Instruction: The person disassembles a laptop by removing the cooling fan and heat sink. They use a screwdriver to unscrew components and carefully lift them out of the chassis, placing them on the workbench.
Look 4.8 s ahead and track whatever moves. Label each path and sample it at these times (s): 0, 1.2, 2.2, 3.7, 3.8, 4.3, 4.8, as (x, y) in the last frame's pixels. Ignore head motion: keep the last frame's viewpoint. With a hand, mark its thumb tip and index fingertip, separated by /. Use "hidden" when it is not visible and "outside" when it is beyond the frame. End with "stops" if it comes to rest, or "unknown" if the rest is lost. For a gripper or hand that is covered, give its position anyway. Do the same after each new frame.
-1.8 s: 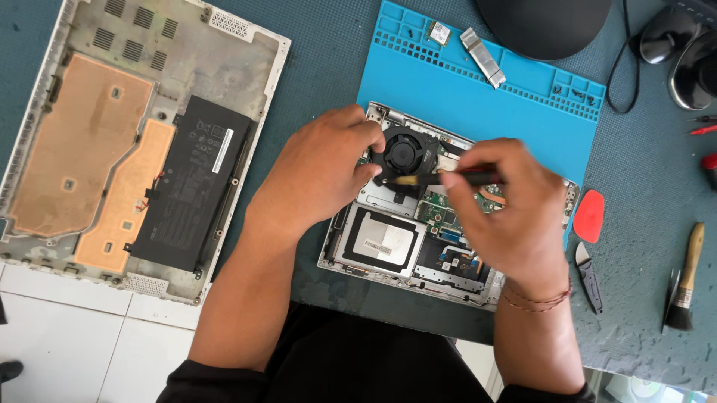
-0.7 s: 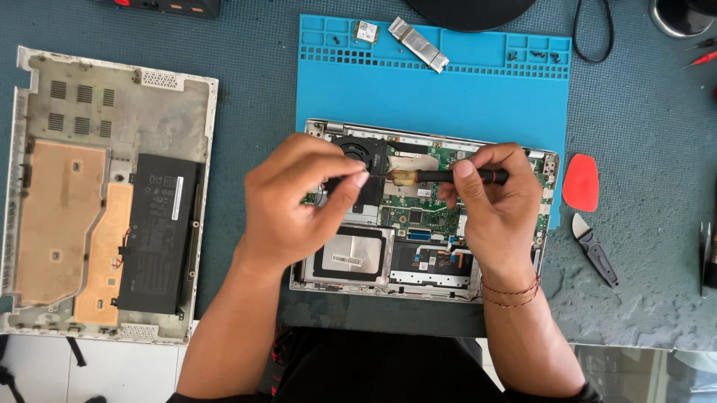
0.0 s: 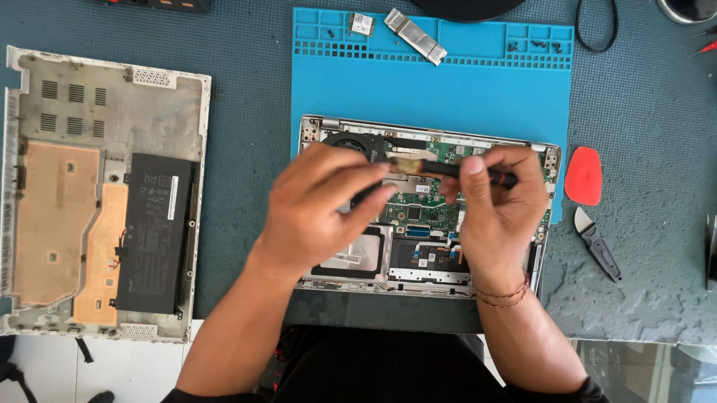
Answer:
black and red screwdriver: (448, 170) (454, 147) (497, 105) (484, 106) stops
black laptop cooling fan: (353, 159) (353, 159) (354, 168) (354, 156) (372, 147) (399, 178) (398, 182)
left hand: (389, 180)/(388, 174) (347, 212)/(342, 130) (346, 206)/(343, 177) (299, 197)/(326, 134) (307, 192)/(326, 135) (359, 190)/(368, 141) (361, 193)/(368, 151)
right hand: (478, 158)/(479, 165) (472, 157)/(473, 148) (498, 115)/(501, 95) (374, 194)/(381, 183) (393, 182)/(400, 173) (449, 170)/(443, 171) (443, 169)/(428, 166)

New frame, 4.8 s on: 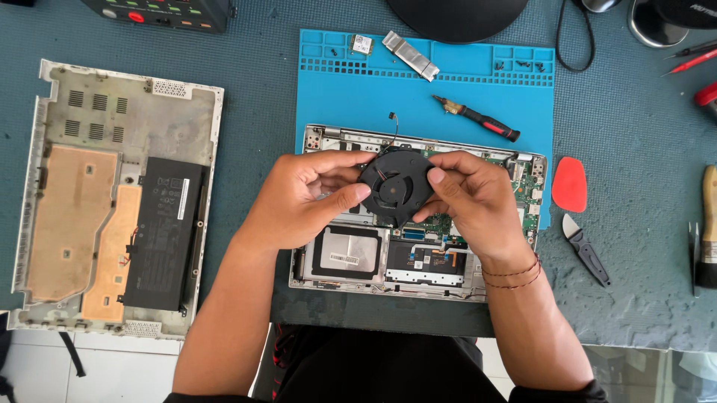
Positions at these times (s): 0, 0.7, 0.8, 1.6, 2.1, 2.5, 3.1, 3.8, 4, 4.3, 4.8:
black laptop cooling fan: (397, 185) (393, 183) (392, 182) (393, 178) (384, 174) (341, 127) (288, 79) (285, 79) (274, 75) (273, 64) (282, 62)
left hand: (362, 191)/(369, 154) (360, 180)/(368, 151) (361, 178)/(370, 158) (355, 181)/(363, 148) (354, 174)/(355, 144) (302, 119)/(293, 94) (265, 99)/(254, 71) (273, 107)/(259, 71) (267, 104)/(250, 66) (262, 97)/(242, 57) (304, 119)/(290, 79)
right hand: (438, 172)/(424, 170) (434, 171)/(411, 172) (438, 180)/(403, 174) (386, 225)/(430, 146) (371, 211)/(417, 138) (343, 168)/(364, 95) (294, 117)/(315, 82) (291, 109)/(315, 90) (281, 103)/(303, 87) (279, 83)/(292, 59) (358, 106)/(393, 88)

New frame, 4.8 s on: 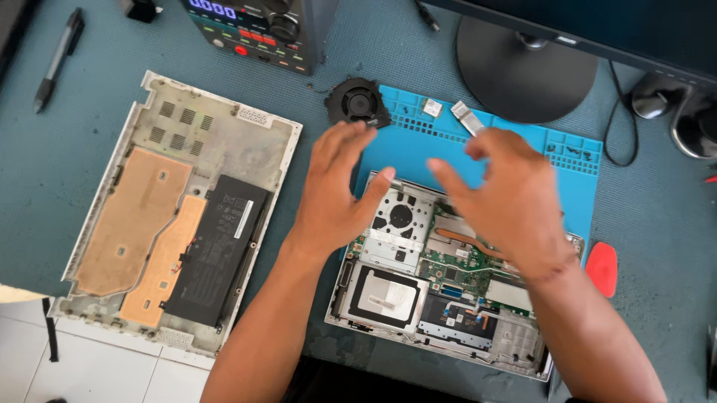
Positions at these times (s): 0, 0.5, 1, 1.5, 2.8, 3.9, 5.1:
black and red screwdriver: (529, 190) (530, 189) (488, 266) (482, 267) (470, 254) (466, 259) (478, 249)
left hand: (387, 172)/(376, 132) (440, 229)/(444, 213) (460, 256)/(470, 257) (454, 254)/(449, 256) (440, 235)/(435, 240) (380, 141)/(389, 145) (367, 159)/(376, 149)
right hand: (432, 166)/(466, 157) (525, 196)/(526, 182) (477, 266)/(474, 254) (475, 266)/(468, 254) (463, 261)/(467, 250) (467, 271)/(464, 257) (477, 260)/(478, 246)

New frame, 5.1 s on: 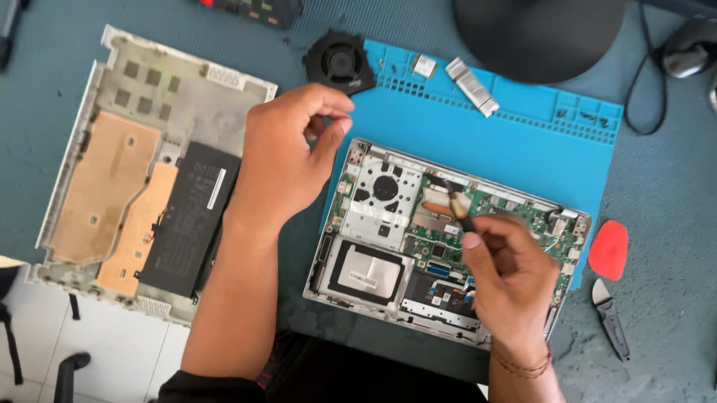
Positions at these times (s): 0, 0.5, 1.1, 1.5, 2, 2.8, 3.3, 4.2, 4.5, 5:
black and red screwdriver: (467, 225) (493, 216) (492, 216) (496, 196) (509, 157) stops
left hand: (343, 121)/(353, 109) (340, 167)/(346, 170) (345, 216)/(353, 191) (346, 214)/(347, 207) (342, 206)/(339, 211) (331, 184)/(333, 195) (323, 193)/(334, 182) (340, 201)/(326, 185) (337, 202)/(328, 184) (326, 183)/(327, 178)
right hand: (466, 237)/(470, 222) (493, 224)/(501, 215) (486, 224)/(495, 209) (490, 205)/(498, 189) (507, 164)/(506, 146) (347, 214)/(349, 200) (350, 212)/(349, 206) stops

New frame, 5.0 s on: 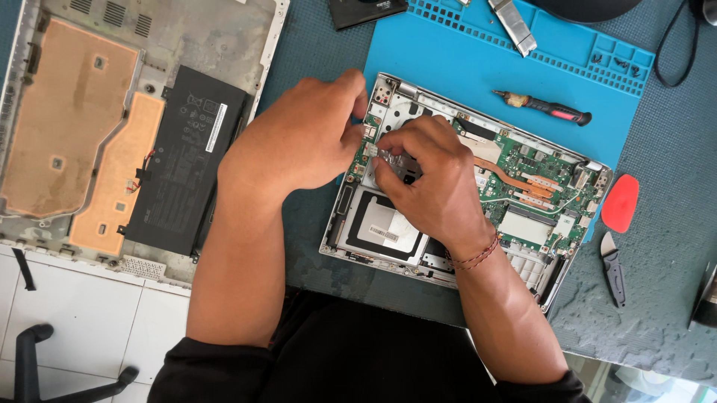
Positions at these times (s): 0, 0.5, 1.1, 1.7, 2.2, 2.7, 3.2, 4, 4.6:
white flat ribbon cable: (395, 160) (397, 160) (393, 157) (392, 154) (409, 157) (428, 160) (446, 164) hidden hidden
left hand: (353, 124)/(353, 118) (355, 123)/(355, 119) (362, 147)/(366, 153) (376, 146)/(362, 147) (381, 108)/(376, 119) (425, 134)/(386, 148) (440, 163)/(442, 157) (426, 193)/(437, 171) (432, 203)/(442, 191)
right hand: (378, 158)/(381, 151) (380, 154)/(383, 150) (383, 154)/(386, 148) (388, 156)/(385, 146) (380, 158)/(385, 148) (618, 158)/(626, 168) (596, 170)/(600, 179) (556, 183)/(562, 172) (545, 179)/(552, 172)

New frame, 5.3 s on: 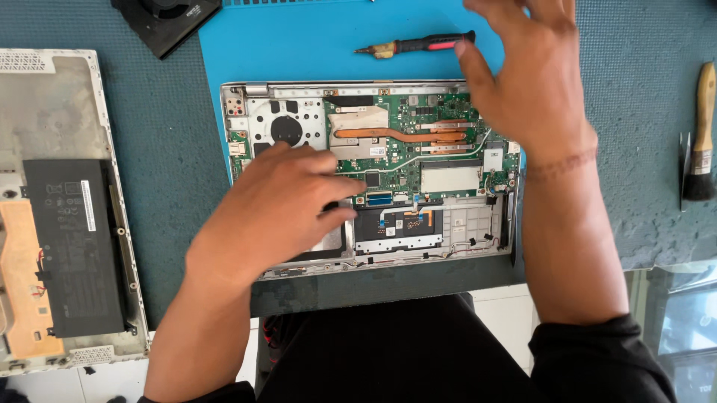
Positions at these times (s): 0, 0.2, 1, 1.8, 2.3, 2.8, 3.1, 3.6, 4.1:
black and red screwdriver: (416, 45) (416, 45) (434, 39) (403, 139) (392, 153) (383, 166) (377, 168) (372, 180) (367, 190)
left hand: (351, 217)/(358, 197) (364, 223)/(371, 204) (327, 156)/(320, 107) (341, 172)/(326, 185) (317, 161)/(344, 150) (324, 175)/(356, 168) (323, 179)/(346, 183) (321, 180)/(350, 181) (325, 182)/(351, 180)

